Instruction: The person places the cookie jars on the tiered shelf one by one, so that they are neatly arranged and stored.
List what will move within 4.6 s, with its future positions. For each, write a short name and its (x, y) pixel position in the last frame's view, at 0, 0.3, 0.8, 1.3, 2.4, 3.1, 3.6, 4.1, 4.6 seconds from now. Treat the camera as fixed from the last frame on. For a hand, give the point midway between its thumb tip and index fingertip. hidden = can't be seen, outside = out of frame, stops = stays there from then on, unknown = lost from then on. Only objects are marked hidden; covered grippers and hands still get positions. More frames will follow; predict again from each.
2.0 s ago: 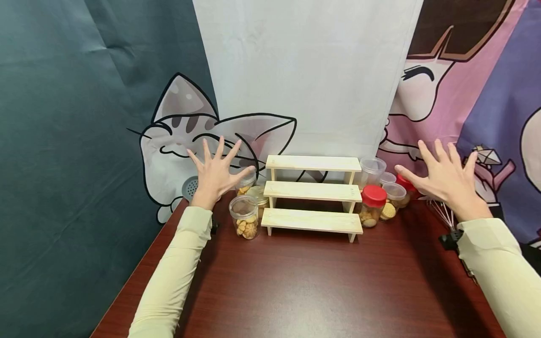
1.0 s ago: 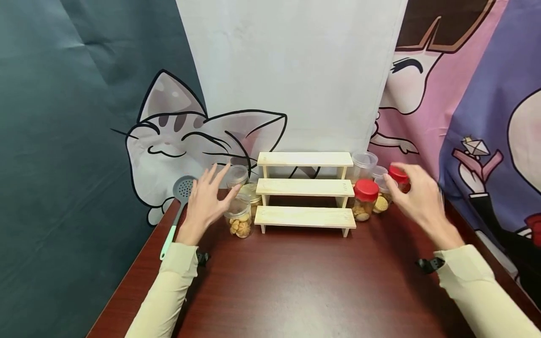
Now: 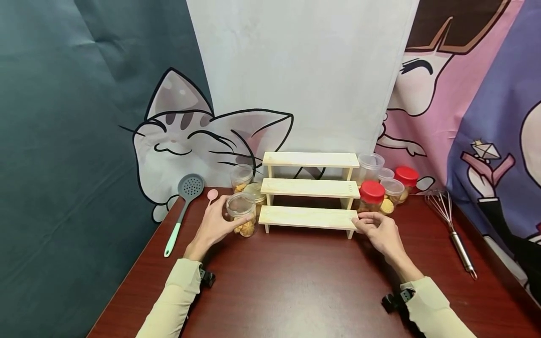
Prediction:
large clear cookie jar: (242, 215) (243, 203) (278, 180) (317, 162) (345, 144) stops
left hand: (242, 208) (242, 194) (279, 169) (319, 150) (344, 139) (337, 152) (298, 162) (255, 181) (251, 194)

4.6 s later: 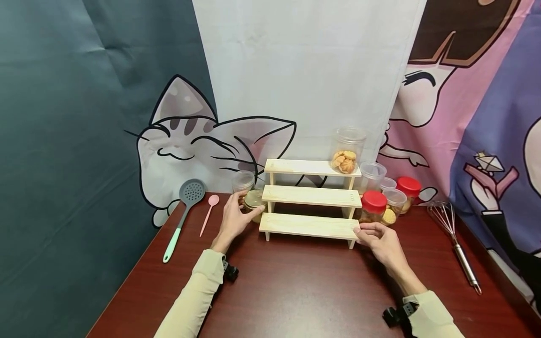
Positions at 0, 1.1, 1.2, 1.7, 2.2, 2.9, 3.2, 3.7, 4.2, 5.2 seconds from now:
gold-lidded cookie jar: (255, 205) (255, 205) (255, 205) (252, 208) (246, 199) (263, 165) (286, 159) (311, 156) stops
left hand: (253, 199) (251, 203) (252, 203) (249, 204) (241, 192) (260, 158) (283, 149) (310, 148) (312, 145) (287, 151)

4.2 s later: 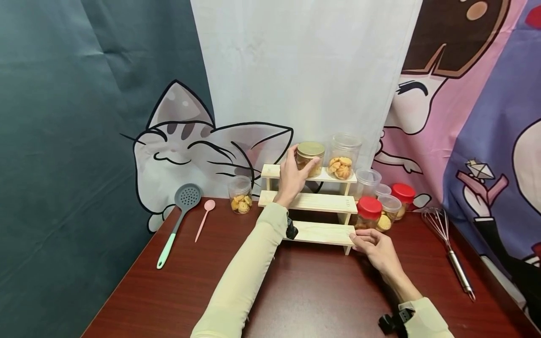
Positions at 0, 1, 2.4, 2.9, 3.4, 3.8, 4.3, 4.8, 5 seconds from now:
clear cookie tub with translucent lid: (240, 194) (240, 194) (241, 194) (245, 180) (250, 161) (262, 149) (275, 154) stops
left hand: (309, 151) (283, 156) (241, 186) (245, 171) (251, 151) (263, 138) (275, 139) stops

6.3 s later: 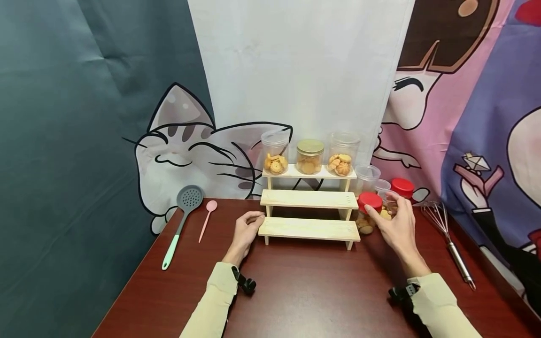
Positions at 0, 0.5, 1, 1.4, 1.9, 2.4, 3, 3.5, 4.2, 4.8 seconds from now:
red-lidded cookie jar: (368, 213) (367, 213) (368, 215) (368, 216) (379, 200) (343, 181) (300, 180) (291, 181) stops
right hand: (377, 201) (372, 203) (372, 204) (373, 204) (384, 187) (349, 168) (302, 165) (291, 167) (318, 173) (380, 185)

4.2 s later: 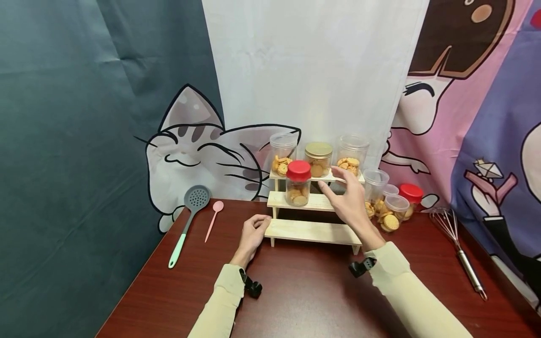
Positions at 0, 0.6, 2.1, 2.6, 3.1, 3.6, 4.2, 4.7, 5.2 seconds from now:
small clear-lidded cookie jar: (393, 213) (393, 213) (393, 213) (394, 205) (376, 188) (344, 184) (320, 185) stops
right hand: (326, 176) (388, 189) (397, 206) (399, 197) (380, 178) (347, 172) (321, 175) (340, 177) (395, 175)

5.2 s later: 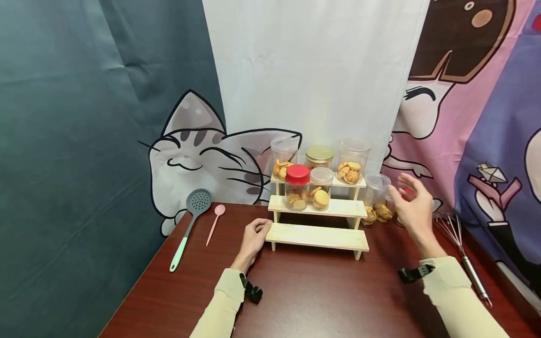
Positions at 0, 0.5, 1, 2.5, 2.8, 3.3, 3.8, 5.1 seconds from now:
red-lidded cookie jar: (410, 203) (410, 203) (410, 207) (398, 203) (384, 198) (364, 192) (343, 190) (345, 190)
right hand: (396, 179) (421, 190) (417, 199) (407, 195) (391, 190) (370, 182) (348, 179) (374, 181)

